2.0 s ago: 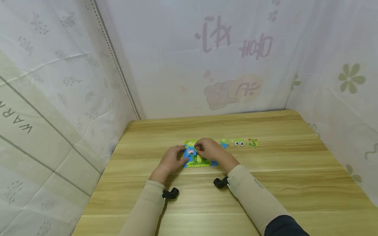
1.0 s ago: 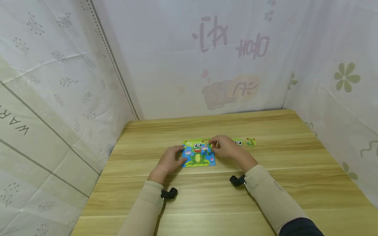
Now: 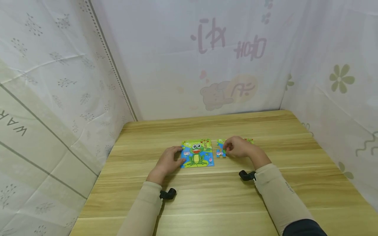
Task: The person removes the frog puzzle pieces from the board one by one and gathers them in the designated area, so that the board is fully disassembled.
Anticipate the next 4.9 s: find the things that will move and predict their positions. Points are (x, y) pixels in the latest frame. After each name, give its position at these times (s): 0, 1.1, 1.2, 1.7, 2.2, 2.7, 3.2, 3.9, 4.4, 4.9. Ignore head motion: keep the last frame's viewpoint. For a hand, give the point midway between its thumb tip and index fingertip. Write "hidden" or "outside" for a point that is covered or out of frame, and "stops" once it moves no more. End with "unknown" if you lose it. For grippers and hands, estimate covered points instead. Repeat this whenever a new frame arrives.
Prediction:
frog mouth and belly puzzle piece: (196, 153) (196, 153) (196, 153) (196, 153) (196, 153) (196, 153) (196, 153) (196, 153) (198, 153) (203, 150)
right hand: (222, 153) (220, 152) (219, 151) (211, 151) (200, 152) (194, 153) (194, 153) (196, 150) (196, 150) (202, 146)

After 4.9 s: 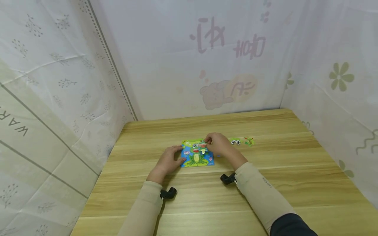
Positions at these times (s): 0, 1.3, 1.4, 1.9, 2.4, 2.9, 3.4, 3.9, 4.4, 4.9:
frog mouth and belly puzzle piece: (203, 149) (228, 149) (229, 150) (234, 151) stops
right hand: (202, 145) (227, 147) (229, 147) (233, 149) (236, 151) (236, 151) (236, 151) (236, 149) (231, 147) (224, 145)

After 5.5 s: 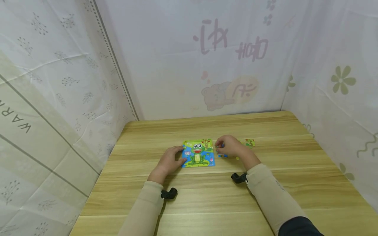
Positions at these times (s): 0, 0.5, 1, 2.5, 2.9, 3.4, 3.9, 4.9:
left hand: (181, 154) (181, 154) (181, 154) (200, 164) stops
right hand: (212, 150) (204, 152) (204, 152) (204, 150) (204, 149) (204, 149) (205, 148) (207, 146)

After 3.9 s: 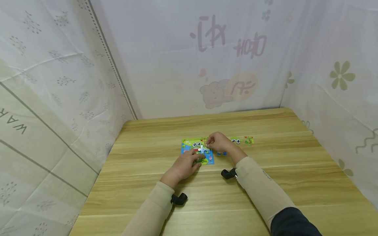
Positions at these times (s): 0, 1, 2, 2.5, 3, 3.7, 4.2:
blue and green pond puzzle piece: (205, 149) (206, 148) (222, 145) (231, 145) (240, 146) (249, 149) (250, 150)
left hand: (200, 162) (200, 162) (191, 157) (182, 155) (180, 157) stops
right hand: (203, 147) (205, 145) (221, 142) (231, 141) (241, 142) (249, 146) (250, 148)

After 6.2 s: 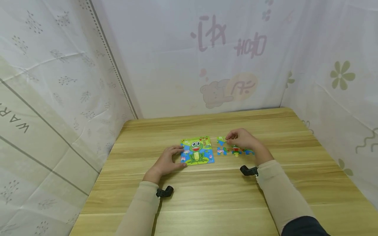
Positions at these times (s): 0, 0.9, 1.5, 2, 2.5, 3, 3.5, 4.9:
corner puzzle piece with lily pad: (187, 161) (187, 161) (187, 161) (187, 161) (187, 161) (187, 160) (188, 158) (213, 156)
right hand: (223, 142) (197, 152) (189, 158) (186, 160) (187, 158) (186, 157) (187, 156) (213, 155)

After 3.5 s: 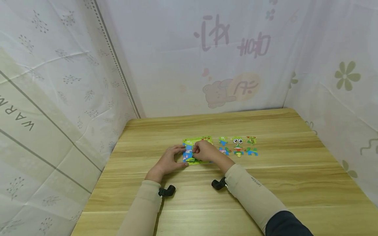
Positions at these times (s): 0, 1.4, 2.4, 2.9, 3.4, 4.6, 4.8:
corner puzzle piece with lily pad: (190, 158) (215, 156) (225, 164) stops
right hand: (189, 156) (215, 155) (225, 163) (225, 163) (225, 163) (211, 155) (207, 154)

